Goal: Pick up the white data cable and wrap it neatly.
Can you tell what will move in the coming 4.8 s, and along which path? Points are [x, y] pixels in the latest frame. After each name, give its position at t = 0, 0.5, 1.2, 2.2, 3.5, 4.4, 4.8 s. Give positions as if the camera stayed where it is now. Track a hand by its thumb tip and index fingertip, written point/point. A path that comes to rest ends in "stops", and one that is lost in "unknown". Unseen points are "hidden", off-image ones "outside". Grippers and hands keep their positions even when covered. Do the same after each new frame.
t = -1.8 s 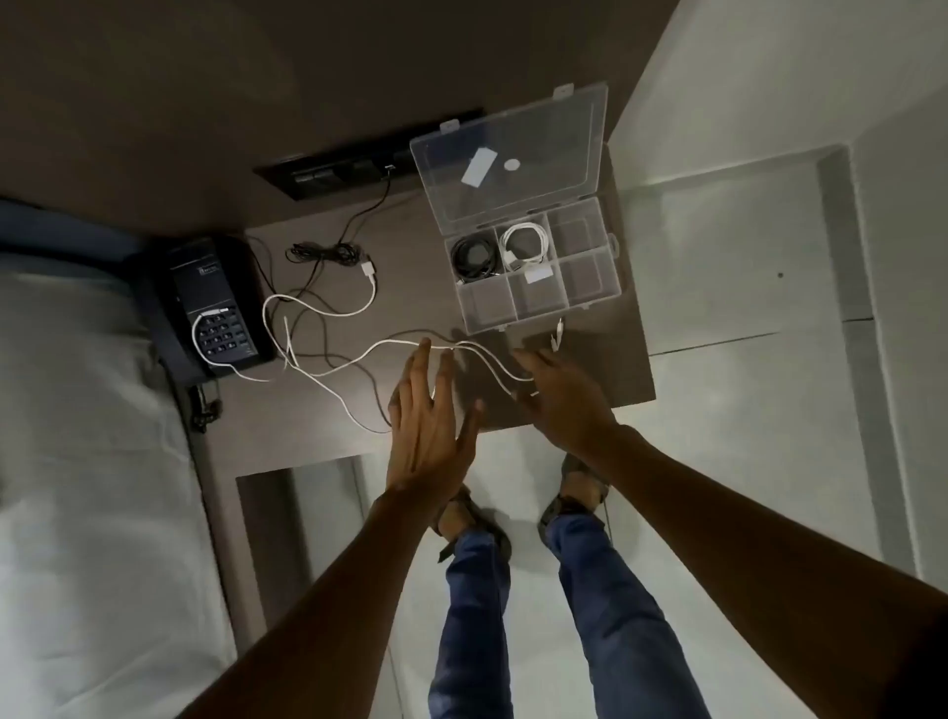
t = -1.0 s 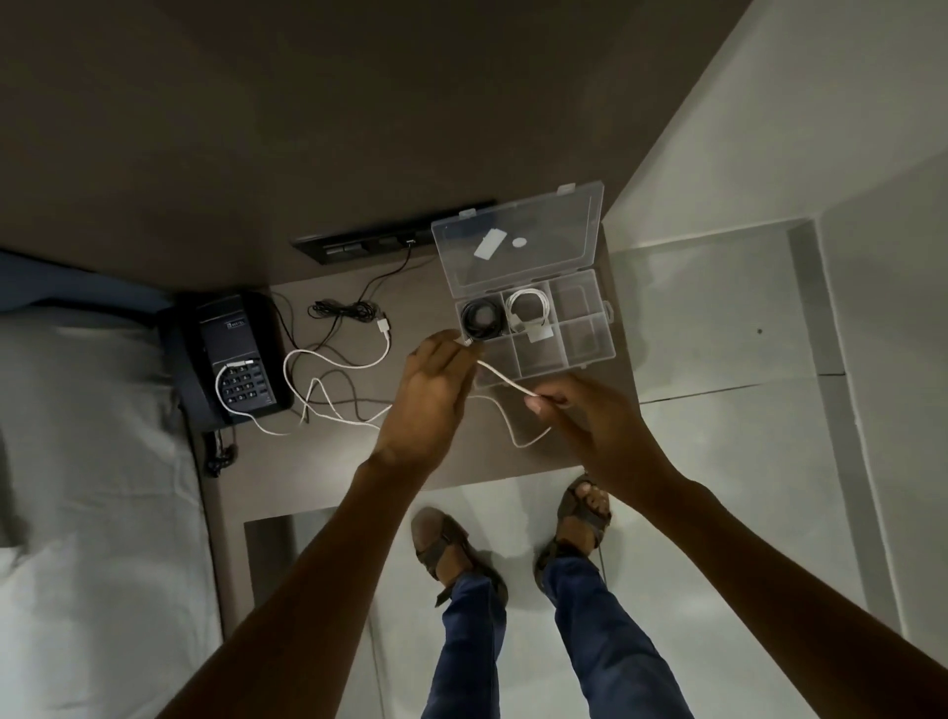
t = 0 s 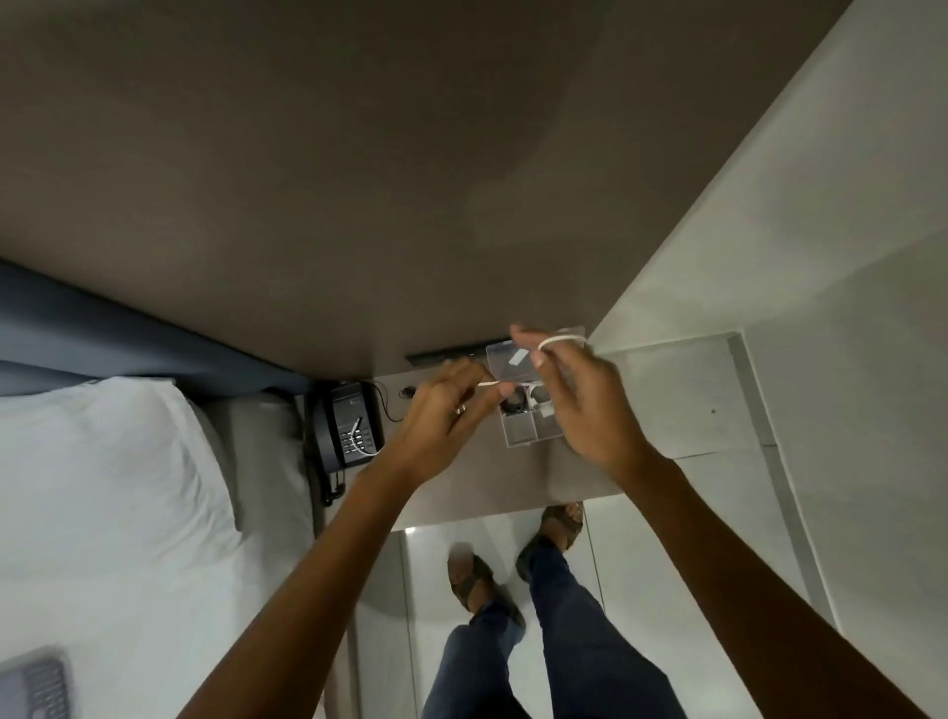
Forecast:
white data cable: [545, 348] [533, 394] [474, 385] [444, 511] [523, 384] [482, 527] [472, 523]
left hand: [503, 387]/[489, 407] [519, 354]/[482, 383] [456, 355]/[450, 385] [438, 377]/[408, 410] [456, 464]/[490, 449] [476, 461]/[511, 428] [461, 458]/[486, 454]
right hand: [538, 361]/[522, 345] [553, 420]/[517, 431] [484, 385]/[458, 386] [453, 484]/[404, 517] [532, 358]/[470, 346] [481, 447]/[440, 511] [483, 442]/[467, 509]

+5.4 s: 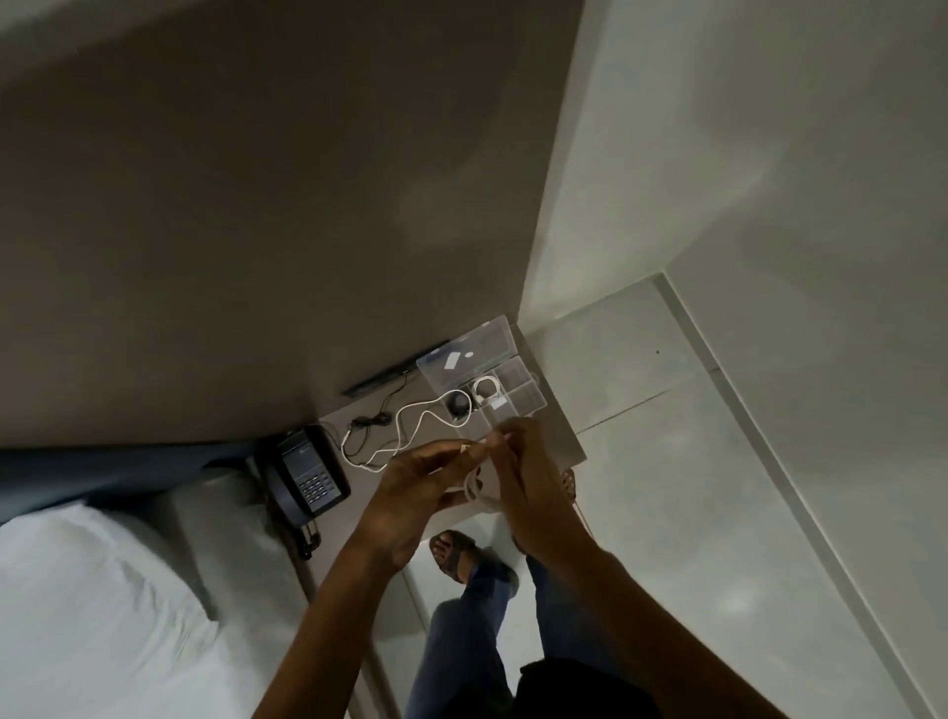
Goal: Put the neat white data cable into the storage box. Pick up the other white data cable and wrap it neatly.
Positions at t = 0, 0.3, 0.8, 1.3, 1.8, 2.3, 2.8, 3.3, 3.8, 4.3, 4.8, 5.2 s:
white data cable: [483, 477] [507, 426] [510, 376] stops
left hand: [478, 453]/[486, 450] [501, 406]/[504, 401] [502, 365]/[501, 361] [504, 368]/[502, 365] [504, 382]/[502, 376] [500, 386]/[496, 379] [505, 390]/[506, 378] [508, 393]/[509, 379] [510, 392]/[513, 380] [486, 414]/[486, 402] [447, 420]/[441, 409] [403, 446]/[400, 440]
right hand: [496, 444]/[496, 448] [523, 400]/[514, 397] [520, 371]/[520, 356] [523, 383]/[526, 375] [518, 383]/[521, 377] [523, 382]/[524, 382] [517, 378]/[531, 368] [522, 380]/[526, 367] [522, 380]/[533, 370] [520, 383]/[533, 374] [505, 378]/[520, 367] [448, 431]/[449, 419]

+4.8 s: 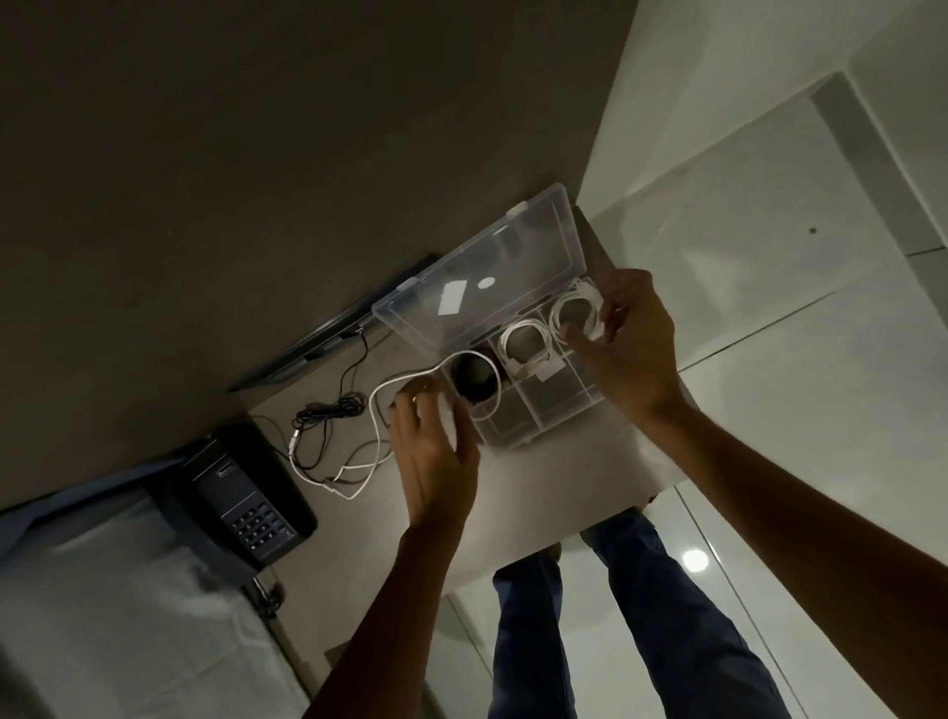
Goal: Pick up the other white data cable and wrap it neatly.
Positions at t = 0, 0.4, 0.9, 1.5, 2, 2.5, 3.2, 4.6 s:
white data cable: [376, 422] [391, 403] [393, 418] [383, 420] outside hidden hidden hidden
left hand: [456, 412]/[442, 393] [382, 461]/[375, 451] [385, 510]/[384, 489] [346, 536]/[332, 470] unknown
right hand: [566, 324]/[596, 298] [458, 439]/[458, 415] [392, 447]/[403, 457] [372, 519]/[363, 526] unknown

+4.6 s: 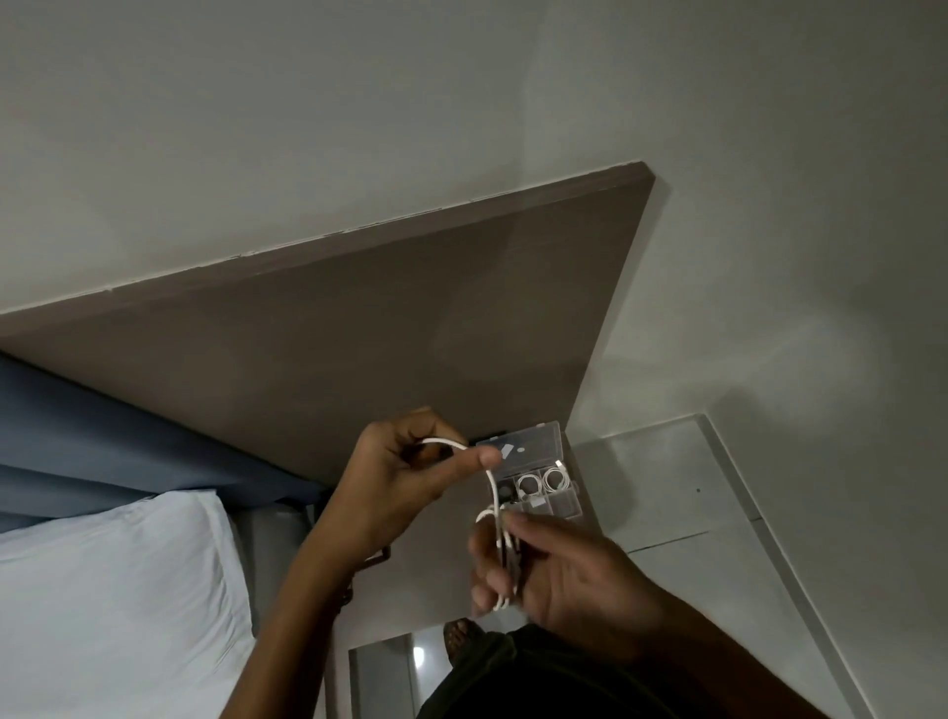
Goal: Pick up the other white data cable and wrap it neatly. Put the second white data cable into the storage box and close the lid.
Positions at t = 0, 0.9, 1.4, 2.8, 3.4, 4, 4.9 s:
white data cable: [499, 534] [504, 526] [526, 482] [541, 519] [568, 542] [568, 512] [566, 503]
left hand: [490, 448]/[468, 467] [486, 460]/[489, 468] [496, 508]/[510, 492] [511, 558]/[516, 521] [549, 539]/[566, 527] [552, 507]/[551, 503] [554, 499]/[555, 492]
right hand: [497, 519]/[459, 558] [517, 497]/[505, 535] [542, 446]/[493, 425] [553, 476]/[519, 496] [575, 504]/[572, 526] [578, 504]/[575, 495] [572, 502]/[579, 504]

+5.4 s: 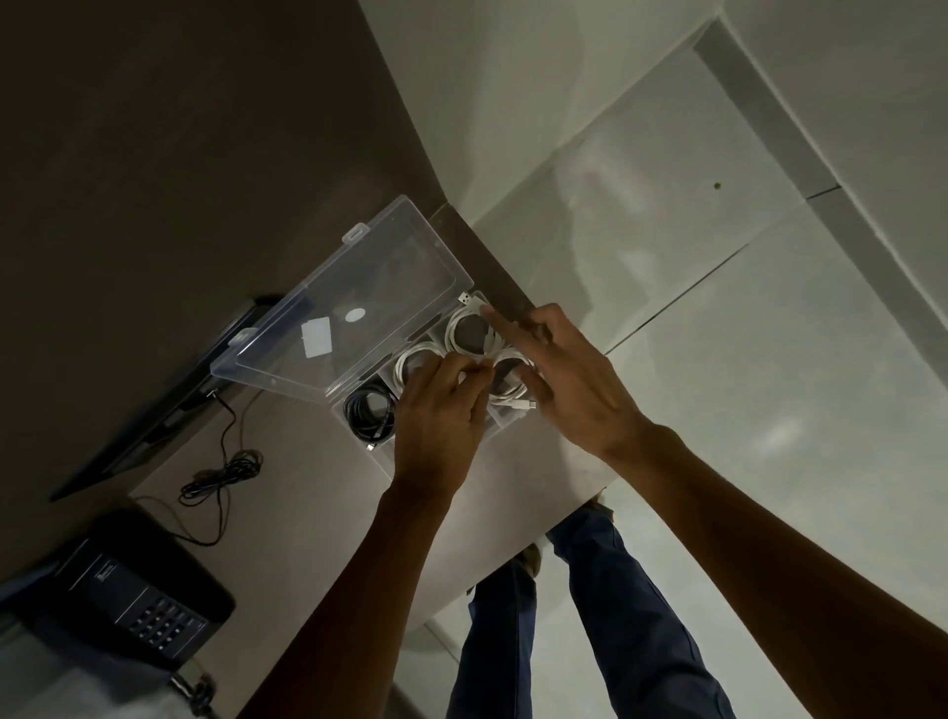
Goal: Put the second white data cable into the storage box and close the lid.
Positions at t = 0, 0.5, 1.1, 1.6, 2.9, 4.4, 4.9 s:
white data cable: [511, 379] [511, 383] [512, 387] [511, 379] [512, 384] [490, 389] [490, 389]
clear plastic storage box with hinged lid: [424, 369] [424, 369] [424, 369] [424, 369] [424, 369] [436, 385] [429, 389]
left hand: [478, 383]/[473, 368] [482, 382]/[474, 371] [496, 416]/[475, 371] [501, 405]/[473, 373] [507, 394]/[490, 363] [458, 469]/[461, 430] [447, 467]/[418, 409]
right hand: [507, 369]/[496, 313] [505, 363]/[482, 310] [514, 366]/[489, 315] [524, 375]/[505, 322] [513, 355]/[530, 341] [527, 401]/[525, 354] [508, 424]/[500, 365]

